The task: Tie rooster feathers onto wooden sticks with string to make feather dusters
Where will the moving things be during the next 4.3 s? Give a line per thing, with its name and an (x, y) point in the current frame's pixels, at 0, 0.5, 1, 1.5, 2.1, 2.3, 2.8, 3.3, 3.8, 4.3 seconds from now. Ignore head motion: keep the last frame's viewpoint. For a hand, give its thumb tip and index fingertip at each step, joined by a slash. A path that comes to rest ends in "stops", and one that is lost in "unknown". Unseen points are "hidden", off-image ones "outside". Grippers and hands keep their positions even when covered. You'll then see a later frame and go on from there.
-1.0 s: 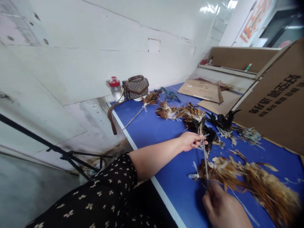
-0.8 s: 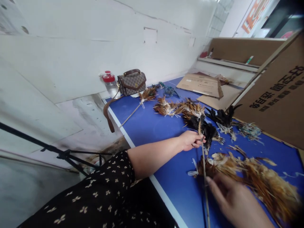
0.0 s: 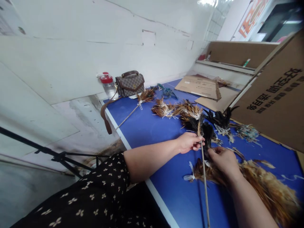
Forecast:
thin wooden stick: (205, 176) (205, 179) (206, 177) (205, 177) (208, 177) (209, 175) (210, 175) (209, 174) (207, 172) (204, 167)
bunch of black feathers: (206, 132) (205, 134) (215, 129) (209, 131) (209, 127) (209, 125) (211, 125) (208, 125) (206, 123) (197, 118)
left hand: (205, 138)/(203, 141) (207, 139)/(203, 142) (210, 141)/(205, 144) (208, 141)/(205, 143) (212, 144)/(205, 148) (213, 144)/(205, 147) (212, 147)/(206, 147) (213, 146)/(206, 147) (210, 142)/(208, 144) (204, 132)/(205, 133)
right hand: (209, 149)/(210, 155) (204, 149)/(207, 154) (213, 142)/(209, 148) unknown

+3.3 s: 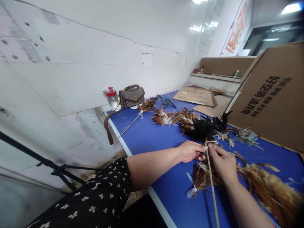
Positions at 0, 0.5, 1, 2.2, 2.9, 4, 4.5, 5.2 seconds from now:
thin wooden stick: (211, 179) (209, 177) (206, 172) (207, 178) (208, 185) (215, 179) (219, 178) (212, 173)
bunch of black feathers: (205, 129) (202, 127) (194, 123) (198, 128) (201, 129) (187, 121) (186, 123) (190, 124)
small bunch of black feathers: hidden hidden hidden hidden hidden (207, 136) (210, 117) (208, 125)
left hand: (212, 149)/(206, 152) (209, 146)/(207, 148) (202, 137)/(203, 138) (209, 144)/(203, 146) (211, 146)/(202, 148) (194, 133)/(193, 137) (200, 136)/(199, 141) (201, 136)/(201, 141)
right hand: (208, 146)/(207, 145) (222, 143)/(223, 151) (196, 151)/(206, 162) (204, 148)/(204, 140) (204, 150)/(205, 142) (221, 147)/(222, 147) (215, 139)/(219, 140) (201, 139)/(204, 140)

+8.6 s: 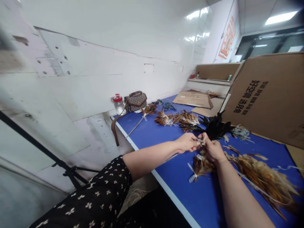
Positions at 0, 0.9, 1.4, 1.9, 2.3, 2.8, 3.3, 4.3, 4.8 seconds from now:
thin wooden stick: (170, 158) (166, 165) (166, 164) (163, 166) (162, 168) stops
bunch of black feathers: (214, 128) (211, 125) (213, 128) (210, 128) (207, 127) (205, 128) (202, 130) (193, 128) (192, 125)
small bunch of black feathers: (222, 130) (221, 136) (220, 134) hidden hidden hidden hidden hidden hidden
left hand: (200, 144)/(199, 145) (198, 144)/(198, 144) (193, 142)/(195, 141) (193, 141)/(194, 138) (191, 141)/(192, 139) (191, 141)/(193, 142) (191, 140)/(191, 144) (188, 137)/(185, 139) (187, 134)/(184, 137)
right hand: (204, 133)/(199, 139) (200, 139)/(201, 141) (198, 139)/(199, 139) (194, 138)/(200, 140) (192, 137)/(202, 143) unknown

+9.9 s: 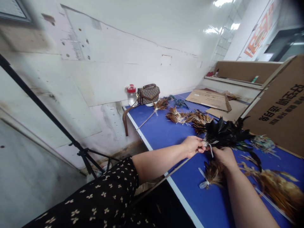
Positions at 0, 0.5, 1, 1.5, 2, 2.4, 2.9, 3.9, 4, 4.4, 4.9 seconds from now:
thin wooden stick: (177, 169) (177, 169) (176, 169) (174, 170) (173, 171) (173, 171) (174, 171) (173, 173) (175, 173) (177, 177) (161, 166)
bunch of black feathers: (227, 134) (229, 136) (225, 134) (224, 133) (224, 133) (228, 136) (228, 135) (226, 136) (230, 138) (275, 196) (245, 127)
white string: (270, 201) (270, 201) (270, 201) (270, 201) (270, 201) (270, 201) (270, 201) hidden hidden hidden (261, 217)
left hand: (207, 146)/(204, 142) (208, 149)/(207, 144) (206, 146)/(201, 140) (205, 146)/(201, 142) (205, 150)/(205, 147) (207, 151)/(205, 148) (205, 150)/(205, 147) (207, 145)/(205, 144) (209, 147)/(208, 146) (225, 173)/(232, 178) (206, 139)/(209, 142)

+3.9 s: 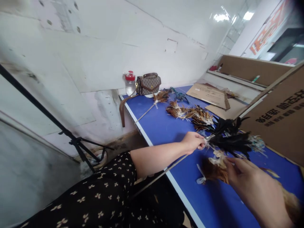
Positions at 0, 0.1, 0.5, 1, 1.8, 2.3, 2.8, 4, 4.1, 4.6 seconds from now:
thin wooden stick: (171, 167) (173, 167) (176, 173) (163, 163) (173, 176) (173, 178) (172, 178) (170, 181) (170, 180) (174, 182)
bunch of black feathers: (228, 136) (231, 138) (270, 197) (257, 133) (242, 142) (247, 159) (247, 161) (243, 155) (241, 153) (248, 167)
white string: hidden hidden hidden (254, 215) (269, 215) (258, 214) (257, 217) (248, 210) (247, 208) (267, 207)
left hand: (207, 143)/(206, 142) (209, 145)/(208, 144) (223, 172)/(231, 177) (214, 141)/(213, 143) (218, 149)/(215, 152) (216, 156)/(217, 154) (214, 156)/(218, 156) (211, 156)/(214, 155) (212, 155)/(214, 156) (218, 163)/(221, 166)
right hand: (227, 163)/(227, 165) (228, 165)/(228, 167) (233, 148)/(232, 150) (218, 165)/(217, 169) (215, 163)/(212, 164) (208, 166)/(206, 176) (218, 179)/(213, 182) (204, 175)/(203, 177) (202, 174)/(201, 177) (225, 174)/(221, 183)

